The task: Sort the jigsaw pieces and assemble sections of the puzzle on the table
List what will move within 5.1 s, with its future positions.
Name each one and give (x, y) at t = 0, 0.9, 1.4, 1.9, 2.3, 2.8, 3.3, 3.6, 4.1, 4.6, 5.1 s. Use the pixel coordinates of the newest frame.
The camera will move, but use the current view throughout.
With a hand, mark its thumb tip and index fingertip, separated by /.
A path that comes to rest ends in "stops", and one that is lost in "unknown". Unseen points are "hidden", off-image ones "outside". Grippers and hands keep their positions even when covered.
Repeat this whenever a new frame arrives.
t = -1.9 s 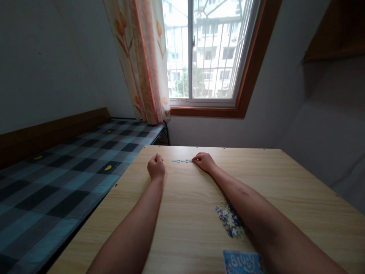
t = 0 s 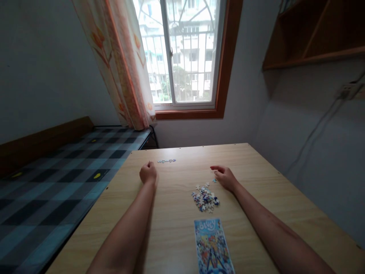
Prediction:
teal jigsaw piece: (215, 181) (215, 181) (215, 181) (215, 181) (203, 176) (157, 167) (158, 166) stops
left hand: (151, 162)/(154, 166) (160, 169)/(162, 177) (161, 169)/(163, 177) (199, 178)/(202, 176) (200, 183)/(201, 183) (153, 172)/(157, 171) (152, 172)/(158, 168) (155, 170)/(159, 168) (153, 170)/(158, 168) (165, 167)/(163, 165) (193, 183)/(194, 181)
right hand: (215, 172)/(209, 168) (218, 179)/(211, 174) (218, 181)/(209, 175) (219, 173)/(214, 168) (220, 172)/(216, 169) (219, 175)/(215, 172) (219, 176)/(215, 175) (220, 176)/(215, 176) (220, 176)/(215, 175) (213, 181)/(208, 180) (212, 183)/(206, 182)

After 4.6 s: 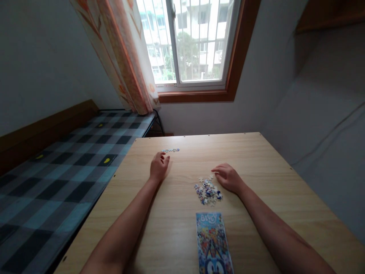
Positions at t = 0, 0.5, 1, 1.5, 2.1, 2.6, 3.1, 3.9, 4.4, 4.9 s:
blue and white jigsaw piece: hidden hidden hidden (197, 180) (196, 178) hidden hidden (190, 173) stops
dark blue patterned jigsaw piece: hidden hidden hidden hidden hidden hidden hidden (200, 190) (199, 187) (181, 176)
left hand: (168, 156)/(166, 155) (196, 175)/(197, 172) (195, 178)/(198, 177) (194, 180)/(197, 180) (194, 177)/(195, 179) (183, 174)/(186, 177) (192, 174)/(193, 176) (200, 193)/(203, 190) (198, 189)/(201, 188) (180, 176)/(184, 178)
right hand: (217, 173)/(212, 172) (215, 175)/(210, 173) (215, 175)/(210, 174) (216, 175)/(210, 175) (216, 174)/(211, 174) (216, 174)/(211, 175) (215, 176)/(210, 175) (213, 187)/(208, 183) (213, 187)/(208, 182) (216, 175)/(212, 175)

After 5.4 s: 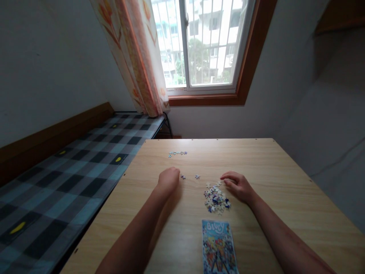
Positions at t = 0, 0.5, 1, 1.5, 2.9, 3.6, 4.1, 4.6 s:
dark blue patterned jigsaw piece: (184, 177) (184, 177) (185, 173) hidden (173, 157) stops
left hand: (176, 176)/(179, 177) (183, 181)/(184, 179) (185, 178)/(187, 176) (178, 171)/(179, 174) (175, 163)/(174, 160) (174, 163)/(174, 160) (169, 159)/(169, 157) (169, 161)/(170, 158)

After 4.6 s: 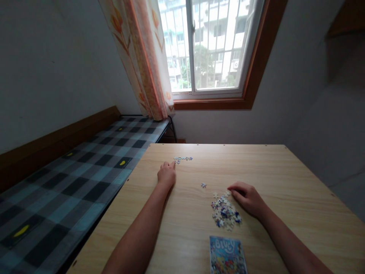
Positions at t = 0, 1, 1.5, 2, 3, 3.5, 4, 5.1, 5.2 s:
blue and white jigsaw piece: (204, 185) (204, 185) (204, 185) (204, 184) (189, 170) (189, 169) (185, 167) (183, 162) (182, 162)
left hand: (174, 166)/(174, 163) (178, 167)/(179, 164) (188, 171)/(188, 174) (200, 187)/(202, 186) (188, 174)/(188, 173) (194, 180)/(188, 173) (192, 176)/(186, 170) (190, 168)/(183, 164) (190, 168)/(183, 164)

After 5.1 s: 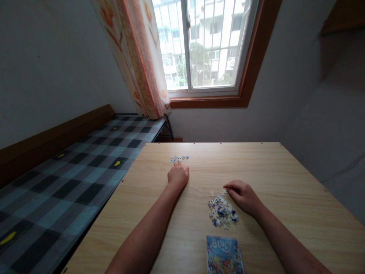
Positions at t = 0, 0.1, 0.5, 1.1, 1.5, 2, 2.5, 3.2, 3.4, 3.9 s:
purple and white jigsaw piece: hidden hidden hidden hidden hidden (229, 202) (231, 203) (231, 186) (226, 186) (223, 183)
left hand: (187, 168)/(180, 163) (187, 168)/(180, 163) (187, 167)/(181, 162) (210, 193)/(214, 191) (207, 188)/(208, 188) (207, 190)/(206, 189) (208, 191)/(206, 190) (209, 189)/(210, 190) (209, 188)/(211, 188) (216, 194)/(221, 182)
right hand: (229, 190)/(224, 189) (229, 190)/(224, 189) (229, 188)/(224, 188) (226, 189)/(222, 183) (231, 202)/(226, 197) (229, 207)/(228, 201) (230, 204)/(230, 203) (230, 186)/(231, 186) (228, 187)/(227, 187) (229, 181)/(224, 177)

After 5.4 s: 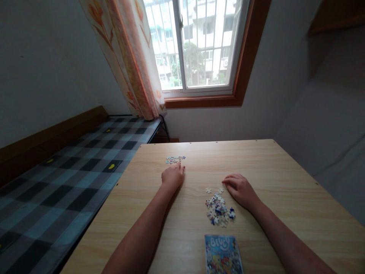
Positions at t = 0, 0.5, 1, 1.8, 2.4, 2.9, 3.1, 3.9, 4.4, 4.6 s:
light blue jigsaw piece: hidden hidden hidden hidden (214, 193) (219, 189) (215, 185) (203, 180) (187, 165) (186, 165)
left hand: (183, 167)/(180, 166) (191, 171)/(188, 165) (207, 194)/(211, 194) (208, 187)/(211, 185) (207, 192)/(210, 193) (208, 194)/(210, 196) (209, 191)/(212, 191) (198, 182)/(203, 182) (183, 172)/(185, 167) (186, 173)/(187, 171)
right hand: (227, 184)/(222, 184) (229, 184)/(222, 183) (223, 197)/(216, 192) (219, 194)/(215, 189) (218, 194)/(212, 192) (219, 186)/(219, 187) (219, 180)/(216, 180) (225, 178)/(221, 177) stops

